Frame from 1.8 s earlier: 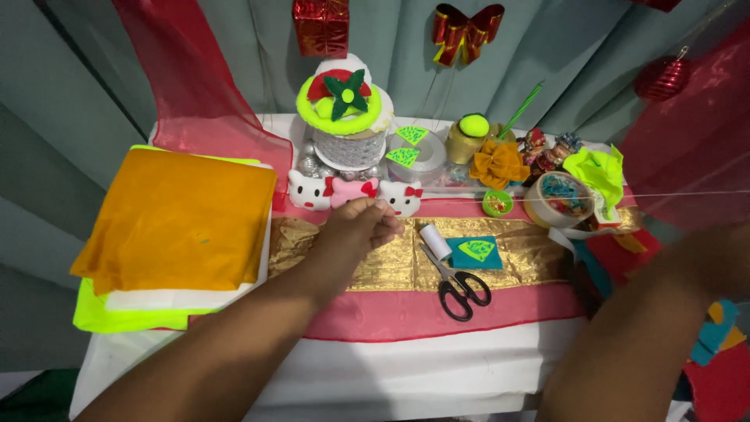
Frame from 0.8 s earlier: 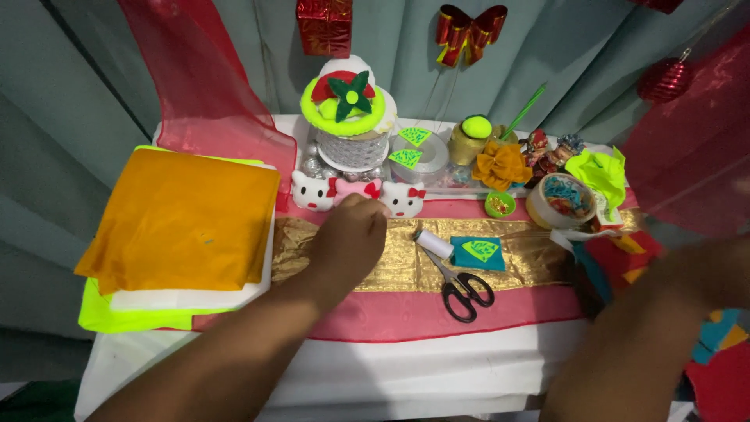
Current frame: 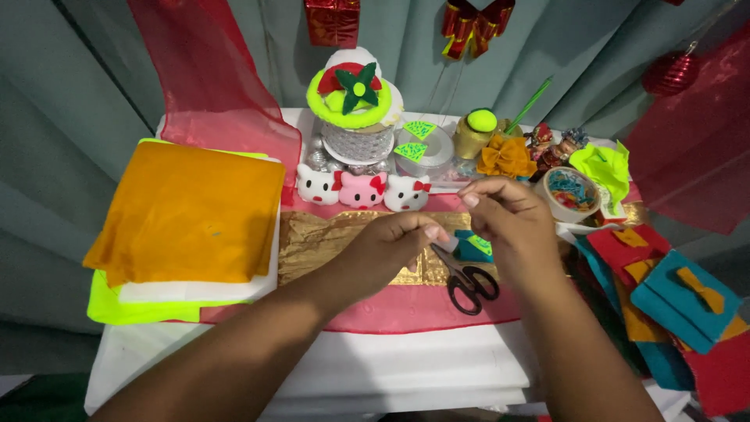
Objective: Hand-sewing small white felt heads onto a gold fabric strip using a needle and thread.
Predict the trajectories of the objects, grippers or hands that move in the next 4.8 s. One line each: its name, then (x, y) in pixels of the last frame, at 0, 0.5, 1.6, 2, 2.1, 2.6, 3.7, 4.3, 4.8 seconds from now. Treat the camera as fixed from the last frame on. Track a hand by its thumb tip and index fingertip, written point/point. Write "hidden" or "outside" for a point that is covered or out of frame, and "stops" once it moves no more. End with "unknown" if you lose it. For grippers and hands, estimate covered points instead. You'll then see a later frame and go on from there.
black-handled scissors: (464, 279) (464, 279) (464, 279) (464, 279) (464, 279) (464, 279) (468, 293) (453, 277) (448, 312)
needle with length of white thread: (451, 211) (444, 204) (551, 184) (576, 182) (578, 184) (432, 187) (424, 229) (421, 231) (422, 215)
left hand: (434, 225)/(448, 223) (423, 212)/(432, 232) (393, 194)/(399, 208) (370, 182)/(379, 185) (367, 178)/(376, 183) (378, 179)/(387, 190) (415, 212)/(428, 220) (421, 218)/(433, 225) (405, 199)/(418, 201)
right hand: (467, 201)/(465, 196) (475, 194)/(472, 191) (725, 181)/(733, 170) outside outside (491, 199)/(483, 186) (477, 321)/(460, 282) (464, 298)/(449, 266) (459, 326)/(435, 293)

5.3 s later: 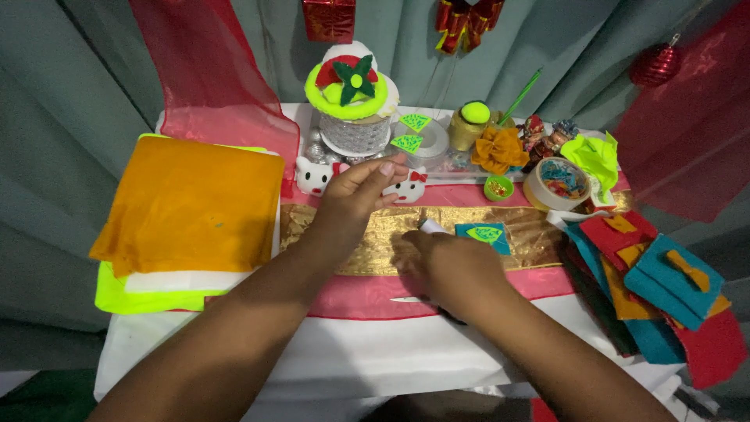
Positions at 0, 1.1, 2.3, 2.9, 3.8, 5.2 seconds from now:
spool of white thread: (432, 227) (431, 222) (468, 156) (462, 159) (468, 160) (468, 160)
needle with length of white thread: (401, 188) (413, 175) (467, 239) (467, 237) (431, 175) (401, 188)
left hand: (389, 166)/(406, 169) (387, 165)/(406, 172) (427, 224)/(434, 241) (425, 223)/(432, 239) (382, 167)/(396, 179) (395, 175)/(409, 182)
right hand: (406, 270)/(400, 254) (449, 199)/(441, 198) (480, 169)/(472, 150) (474, 174)/(473, 167) (462, 200)/(477, 203) (409, 192)/(404, 187)

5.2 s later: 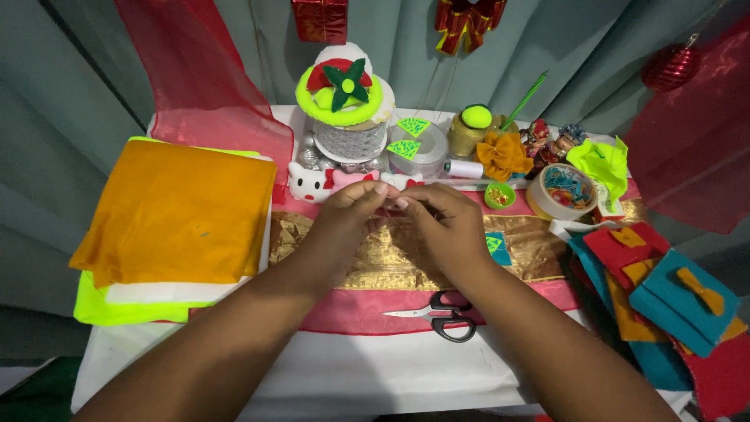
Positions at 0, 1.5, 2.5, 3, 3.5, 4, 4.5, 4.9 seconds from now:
left hand: (385, 184)/(401, 192) (396, 193)/(403, 195) (397, 192)/(404, 195) (398, 200)/(404, 201) (399, 200)/(404, 200) (402, 195)/(407, 196) (386, 196)/(398, 182) (394, 198)/(404, 195)
right hand: (401, 202)/(396, 196) (401, 215)/(402, 210) (412, 204)/(412, 206) (416, 202)/(414, 199) (411, 201)/(411, 193) (403, 204)/(399, 191) (414, 191)/(409, 182) (410, 193)/(407, 183)

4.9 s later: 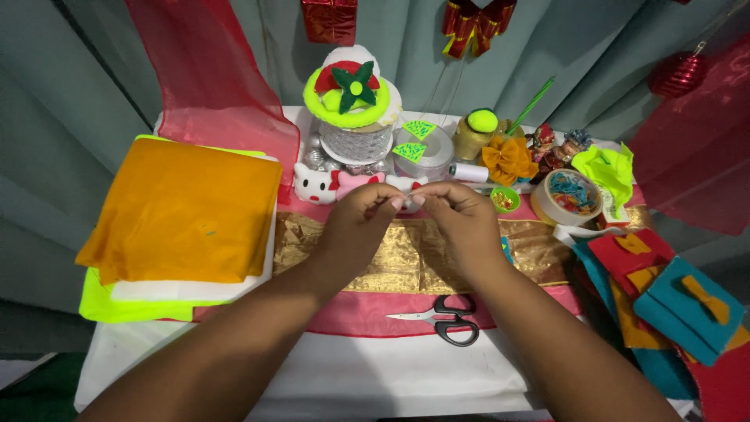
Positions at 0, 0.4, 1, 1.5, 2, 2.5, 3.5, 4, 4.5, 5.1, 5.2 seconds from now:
right hand: (415, 195)/(413, 184) (414, 198)/(411, 188) (415, 203)/(411, 199) (412, 204)/(407, 202) (415, 199)/(413, 196) (411, 202)/(408, 200) stops

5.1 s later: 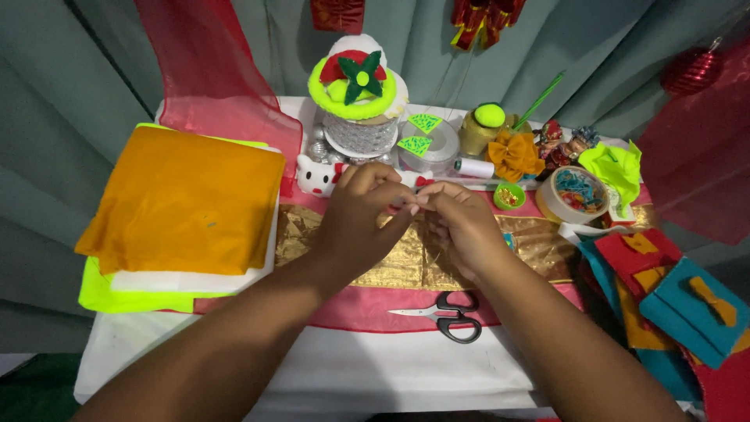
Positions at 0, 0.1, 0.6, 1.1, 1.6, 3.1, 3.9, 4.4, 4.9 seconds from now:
left hand: (410, 206)/(412, 200) (408, 205)/(411, 199) (405, 207)/(405, 207) (399, 214)/(400, 219) (388, 195)/(392, 198) (406, 197)/(414, 211) (403, 196)/(410, 202) stops
right hand: (419, 198)/(416, 198) (418, 199)/(415, 199) (420, 202)/(414, 198) (423, 202)/(415, 197) (450, 193)/(437, 172) (415, 207)/(412, 201) (416, 198)/(416, 192) stops

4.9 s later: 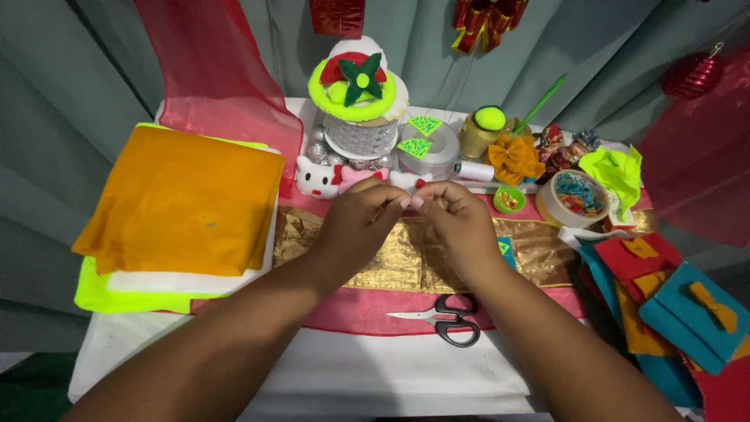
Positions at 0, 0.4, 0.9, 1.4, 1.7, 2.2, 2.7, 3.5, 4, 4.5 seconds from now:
needle with length of white thread: (410, 202) (410, 203) (407, 202) (410, 198) (415, 202) (411, 204) (412, 206) (426, 199) (429, 195) (428, 192)
left hand: (404, 199)/(412, 200) (406, 196)/(414, 202) (398, 192)/(406, 202) (400, 197)/(408, 184) (407, 201)/(412, 193) (405, 200)/(405, 201) (398, 212)/(400, 215) (404, 201)/(408, 205) (405, 201)/(409, 206) (401, 197)/(405, 200)
right hand: (415, 199)/(415, 193) (410, 205)/(405, 190) (419, 204)/(415, 197) (431, 204)/(421, 197) (433, 204)/(422, 196) (422, 202)/(413, 196) (422, 204)/(420, 197) (447, 188)/(439, 165) (456, 182)/(447, 163) (459, 182)/(449, 163)

